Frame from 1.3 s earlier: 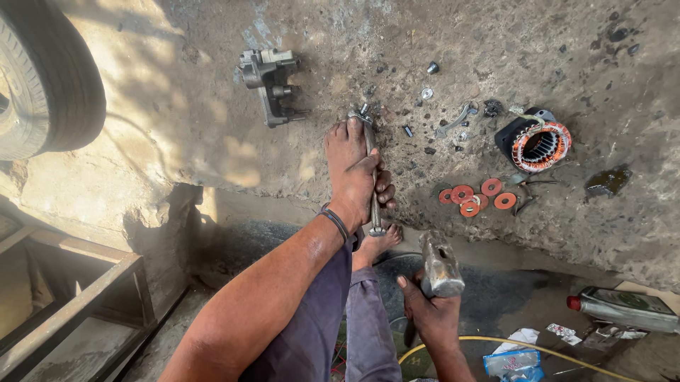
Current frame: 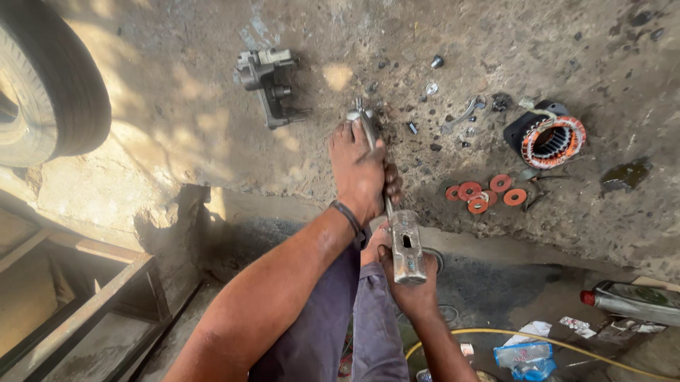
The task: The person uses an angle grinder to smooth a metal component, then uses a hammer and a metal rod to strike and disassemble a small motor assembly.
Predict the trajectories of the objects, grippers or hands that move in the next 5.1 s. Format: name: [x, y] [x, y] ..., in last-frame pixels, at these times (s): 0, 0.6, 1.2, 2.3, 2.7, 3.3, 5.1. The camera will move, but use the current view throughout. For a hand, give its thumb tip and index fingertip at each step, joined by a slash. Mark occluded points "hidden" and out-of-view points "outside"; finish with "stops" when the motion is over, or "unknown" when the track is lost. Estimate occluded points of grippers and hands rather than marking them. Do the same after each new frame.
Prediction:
steel hammer: [408, 250] [441, 253] [435, 245] [391, 248] [411, 213] [411, 188] [628, 233]
metal rod: [379, 170] [380, 165] [378, 166] [376, 165] [330, 97] [284, 134] [284, 134]
cylindrical motor rotor: [359, 116] [359, 116] [359, 116] [359, 116] [359, 116] [359, 116] [378, 124]
left hand: [380, 139]/[373, 144] [378, 124]/[365, 124] [370, 133]/[365, 129] [375, 126]/[362, 128] [337, 124]/[327, 129] [349, 113]/[340, 111] [358, 118]/[369, 103]
right hand: [383, 259]/[389, 265] [403, 257]/[417, 258] [412, 254]/[424, 256] [379, 266]/[397, 260] [402, 229]/[413, 236] [411, 214]/[426, 211] [553, 231]/[580, 232]

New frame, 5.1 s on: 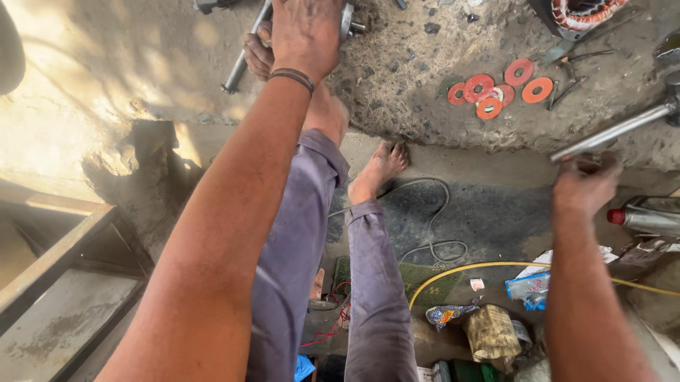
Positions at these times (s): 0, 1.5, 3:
cylindrical motor rotor: [343, 22] hidden [271, 50]
angle grinder with red disc: hidden [256, 319] [330, 305]
left hand: [324, 26]/[336, 3] [256, 304]/[273, 301] outside/[293, 319]
right hand: [570, 157]/[603, 154] [295, 319]/[295, 312] [303, 324]/[307, 302]

